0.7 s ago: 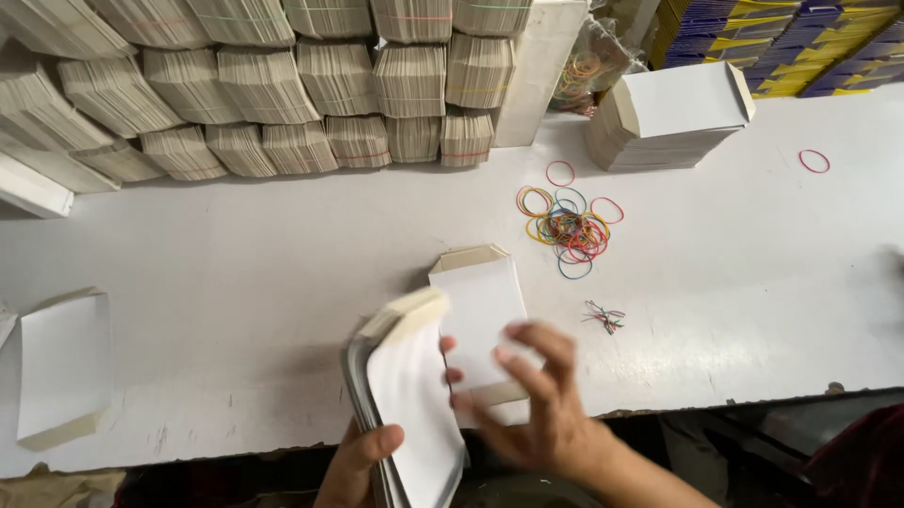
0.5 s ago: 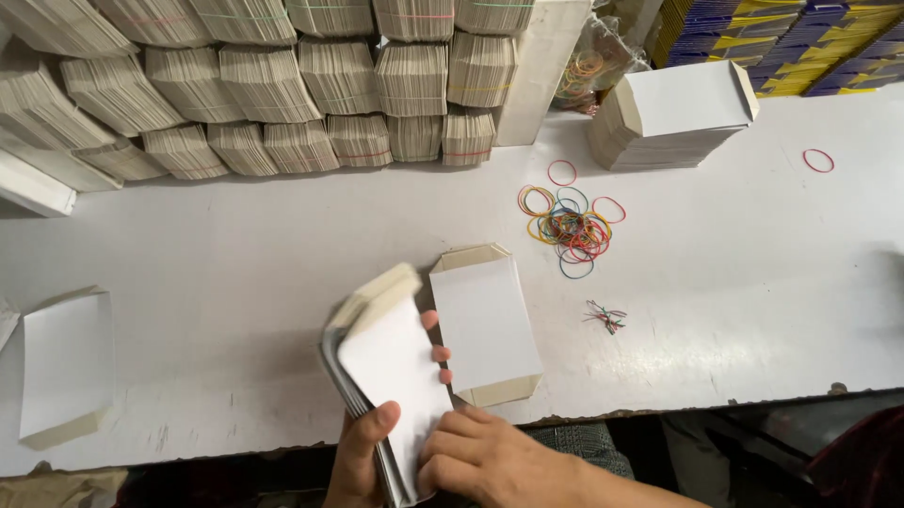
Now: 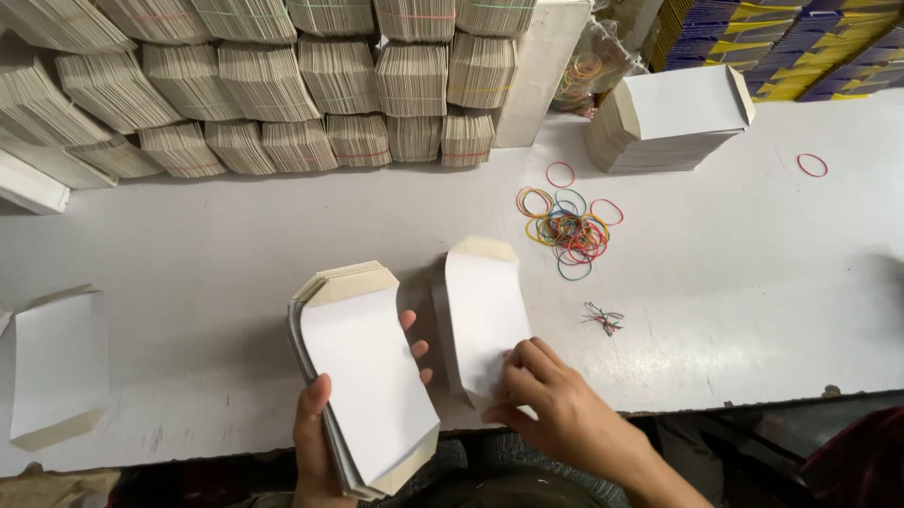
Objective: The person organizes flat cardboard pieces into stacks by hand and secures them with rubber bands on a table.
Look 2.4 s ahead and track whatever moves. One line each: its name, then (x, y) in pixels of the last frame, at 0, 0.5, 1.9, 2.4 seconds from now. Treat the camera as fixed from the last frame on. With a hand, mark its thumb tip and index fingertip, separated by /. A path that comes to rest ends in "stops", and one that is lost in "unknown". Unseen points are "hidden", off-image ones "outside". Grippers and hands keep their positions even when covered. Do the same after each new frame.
stack of white cardboard pieces: (363, 378) (488, 432) (393, 390) (396, 384)
white cardboard piece with flaps: hidden hidden (449, 372) (488, 324)
left hand: (329, 375)/(373, 317) (470, 475)/(505, 398) (377, 388)/(408, 347) (377, 379)/(421, 322)
right hand: (496, 426)/(500, 400) (484, 375)/(518, 340) (470, 472)/(522, 426) (459, 506)/(457, 478)

